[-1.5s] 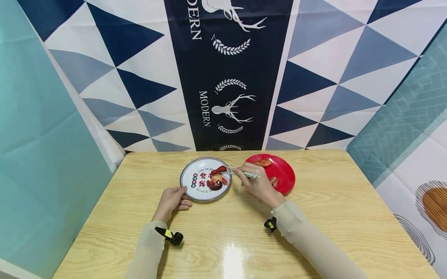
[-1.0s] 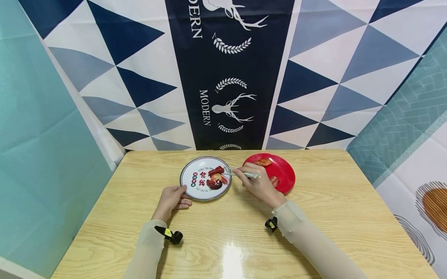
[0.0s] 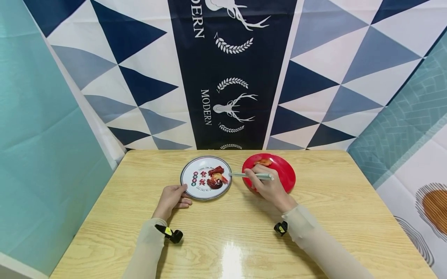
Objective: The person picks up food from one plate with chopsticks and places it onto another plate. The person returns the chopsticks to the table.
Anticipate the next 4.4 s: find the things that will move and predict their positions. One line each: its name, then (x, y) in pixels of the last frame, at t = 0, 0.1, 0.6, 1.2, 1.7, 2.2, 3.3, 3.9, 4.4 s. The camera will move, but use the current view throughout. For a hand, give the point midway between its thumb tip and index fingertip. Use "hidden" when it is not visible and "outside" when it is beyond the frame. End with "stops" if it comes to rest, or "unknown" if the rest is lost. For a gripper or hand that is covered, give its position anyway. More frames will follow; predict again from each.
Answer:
pale green chopsticks: (249, 176) (252, 176) (268, 176) (297, 180) (317, 183) (323, 184) (317, 191) (313, 195) (309, 195)
right hand: (254, 175) (256, 177) (273, 179) (303, 181) (320, 180) (326, 180) (319, 191) (314, 195) (309, 196)

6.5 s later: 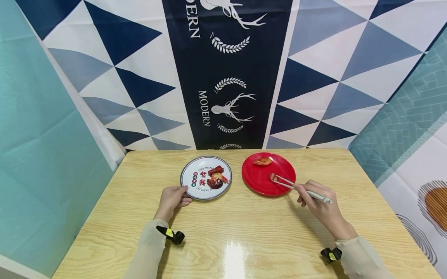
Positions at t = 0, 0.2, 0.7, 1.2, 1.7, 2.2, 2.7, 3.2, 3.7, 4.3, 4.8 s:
pale green chopsticks: (300, 189) (302, 188) (303, 184) (305, 184) (307, 185) stops
right hand: (302, 192) (303, 191) (305, 186) (309, 184) stops

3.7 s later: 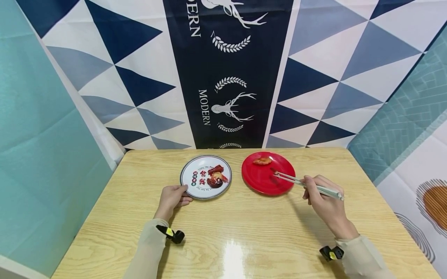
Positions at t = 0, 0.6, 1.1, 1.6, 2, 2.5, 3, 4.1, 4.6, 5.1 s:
pale green chopsticks: (307, 184) (307, 185) (309, 185) (307, 185) (303, 185) (301, 189) (298, 189) (288, 184) (282, 181) (278, 179)
striped pork belly piece: (276, 173) (275, 171) (275, 169) (273, 170) (269, 171) (267, 175) (263, 176) (252, 171) (247, 168) (245, 166)
right hand: (310, 182) (310, 182) (312, 182) (311, 182) (307, 184) (305, 187) (302, 187) (291, 181) (287, 178) (283, 176)

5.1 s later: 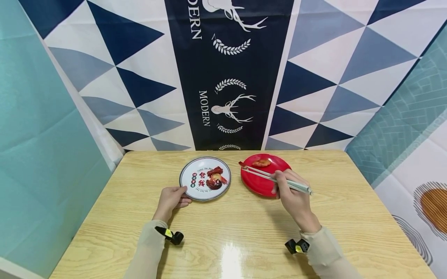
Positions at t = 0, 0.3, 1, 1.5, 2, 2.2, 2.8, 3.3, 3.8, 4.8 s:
pale green chopsticks: (276, 179) (275, 179) (267, 179) (263, 179) (257, 181) (256, 182) (252, 184) (248, 187) (246, 187) (241, 190)
striped pork belly piece: (243, 166) (242, 166) (234, 166) (230, 167) (224, 171) (224, 172) (223, 177) (220, 181) (218, 183) (213, 185)
right hand: (281, 176) (278, 176) (270, 176) (265, 176) (258, 178) (257, 179) (254, 183) (249, 187) (248, 187) (241, 191)

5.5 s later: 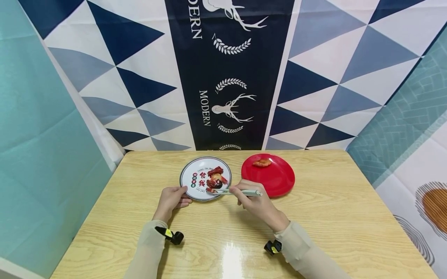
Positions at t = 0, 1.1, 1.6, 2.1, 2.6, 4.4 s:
pale green chopsticks: (236, 191) (234, 192) (235, 193) (242, 196) (257, 195) (296, 194)
right hand: (237, 194) (234, 194) (235, 195) (244, 197) (260, 197) (300, 195)

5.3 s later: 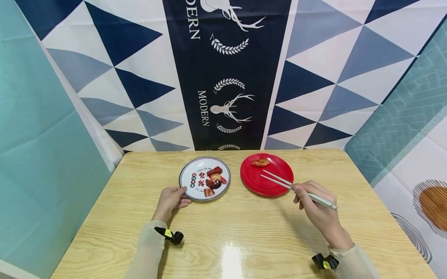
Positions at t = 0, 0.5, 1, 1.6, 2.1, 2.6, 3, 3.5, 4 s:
pale green chopsticks: (298, 190) (298, 188) (299, 189) (296, 183) (295, 183) (293, 180) (294, 181) (289, 180) (286, 179)
right hand: (301, 189) (301, 189) (301, 189) (296, 184) (295, 182) (294, 181) (294, 182) (289, 181) (285, 181)

